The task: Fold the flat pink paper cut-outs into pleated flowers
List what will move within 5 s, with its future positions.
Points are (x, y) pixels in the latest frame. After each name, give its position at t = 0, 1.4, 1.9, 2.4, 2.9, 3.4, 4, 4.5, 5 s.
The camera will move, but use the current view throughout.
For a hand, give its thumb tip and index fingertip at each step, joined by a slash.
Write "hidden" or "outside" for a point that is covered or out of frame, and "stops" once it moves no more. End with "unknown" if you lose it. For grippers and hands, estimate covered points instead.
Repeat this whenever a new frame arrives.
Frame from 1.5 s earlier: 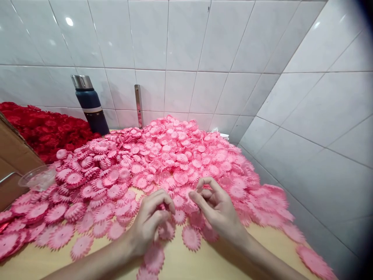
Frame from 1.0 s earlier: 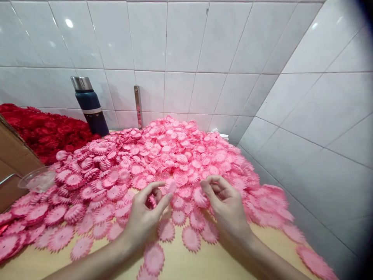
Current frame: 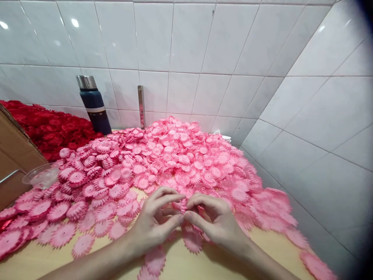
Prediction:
small stack of pink paper cut-outs: (181, 206) (184, 208) (181, 207) (186, 212) (184, 212) (185, 208) (172, 205) (184, 208) (180, 208)
left hand: (184, 216)/(190, 199) (181, 207)/(178, 199) (183, 212)/(183, 206) (188, 227)/(189, 210) (182, 222)/(186, 210) (182, 219)/(176, 225) (173, 208)/(183, 204) (182, 214)/(188, 215) unknown
right hand: (184, 212)/(185, 216) (190, 200)/(190, 208) (181, 215)/(186, 212) (185, 206)/(189, 203) (187, 203)/(194, 208) (190, 194)/(198, 199) (193, 193)/(203, 194) (187, 205)/(197, 208) (200, 191)/(197, 191)

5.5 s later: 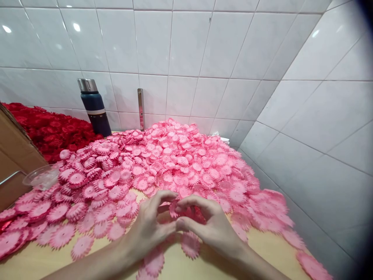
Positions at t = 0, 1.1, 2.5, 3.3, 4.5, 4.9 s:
small stack of pink paper cut-outs: (174, 209) (182, 208) (176, 207) (184, 211) (166, 206) (180, 210)
left hand: (183, 224)/(178, 198) (180, 213)/(186, 203) (173, 207)/(167, 217) (187, 228)/(184, 227) (170, 205)/(171, 199) (186, 213)/(184, 208)
right hand: (177, 219)/(175, 209) (185, 209)/(188, 203) (188, 199)/(197, 199) (186, 211)/(183, 204) (191, 193)/(192, 183) (182, 205)/(188, 205)

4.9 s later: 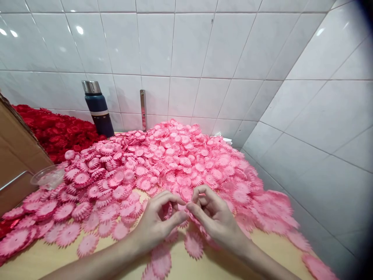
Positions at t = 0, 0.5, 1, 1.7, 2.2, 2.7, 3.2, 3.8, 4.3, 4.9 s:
small stack of pink paper cut-outs: (184, 210) (165, 202) (181, 204) (162, 199) (173, 203) (187, 208) stops
left hand: (190, 213)/(188, 208) (176, 200)/(175, 210) (182, 204)/(185, 207) (174, 197)/(172, 189) (181, 207)/(184, 192) (186, 220)/(190, 199) (185, 217)/(189, 208) (187, 217)/(183, 205) (186, 214)/(187, 218) (186, 212)/(186, 217)
right hand: (186, 205)/(191, 205) (210, 177)/(213, 183) (189, 203)/(189, 194) (209, 180)/(208, 183) (196, 202)/(195, 206) (187, 211)/(194, 206) (187, 208)/(192, 201) (187, 209)/(190, 206) (190, 210)/(192, 209) (188, 211)/(190, 209)

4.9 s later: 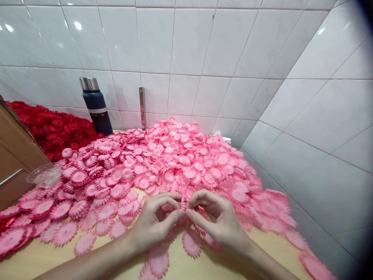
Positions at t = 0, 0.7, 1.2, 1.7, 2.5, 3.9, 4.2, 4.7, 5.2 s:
small stack of pink paper cut-outs: (184, 205) (184, 205) (182, 206) (184, 203) (171, 213) (176, 209) (178, 211) (180, 205) (171, 205)
left hand: (184, 211)/(184, 216) (184, 214)/(185, 218) (173, 203)/(172, 212) (182, 209)/(185, 215) (173, 204)/(183, 214) (179, 204)/(169, 204) (181, 206)/(177, 210) (181, 206)/(175, 202) (178, 201)/(177, 194)
right hand: (187, 210)/(188, 208) (188, 211)/(190, 209) (196, 204)/(198, 204) (196, 208)/(186, 209) (215, 176)/(216, 173) (185, 213)/(180, 216) (187, 213)/(181, 216) (189, 208)/(185, 210) (189, 202)/(194, 215)

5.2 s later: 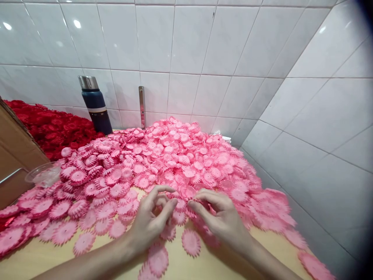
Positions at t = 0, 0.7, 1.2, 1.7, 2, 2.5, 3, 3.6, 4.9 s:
small stack of pink paper cut-outs: (171, 204) (182, 211) (180, 211) (151, 190) (163, 195) (183, 209) (163, 201) (182, 201) (173, 200)
left hand: (177, 200)/(176, 194) (187, 217)/(186, 216) (179, 209)/(182, 215) (155, 185)/(158, 191) (166, 192)/(167, 189) (187, 216)/(186, 217) (166, 196)/(169, 205) (178, 201)/(179, 204) (173, 198)/(170, 199)
right hand: (189, 201)/(194, 214) (186, 207)/(200, 230) (183, 211)/(200, 227) (194, 201)/(209, 220) (193, 196)/(198, 208) (186, 208)/(205, 229) (198, 190)/(213, 210) (191, 200)/(207, 220) (192, 198)/(189, 186)

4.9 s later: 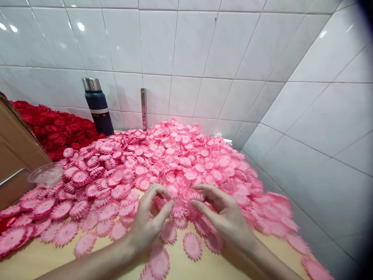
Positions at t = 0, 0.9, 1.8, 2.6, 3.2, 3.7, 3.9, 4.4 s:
small stack of pink paper cut-outs: (175, 202) (163, 198) (160, 196) (184, 202) (187, 219) (160, 195) (154, 180) (138, 174)
left hand: (175, 200)/(172, 201) (171, 194)/(171, 201) (165, 192)/(165, 200) (178, 204)/(177, 207) (187, 226)/(189, 222) (170, 191)/(169, 178) (164, 181)/(165, 181) (142, 176)/(145, 181)
right hand: (194, 201)/(191, 188) (200, 197)/(205, 200) (198, 192)/(199, 192) (185, 210)/(188, 198) (187, 219)/(197, 213) (206, 188)/(213, 188) (204, 195)/(206, 194) (204, 195)/(205, 199)

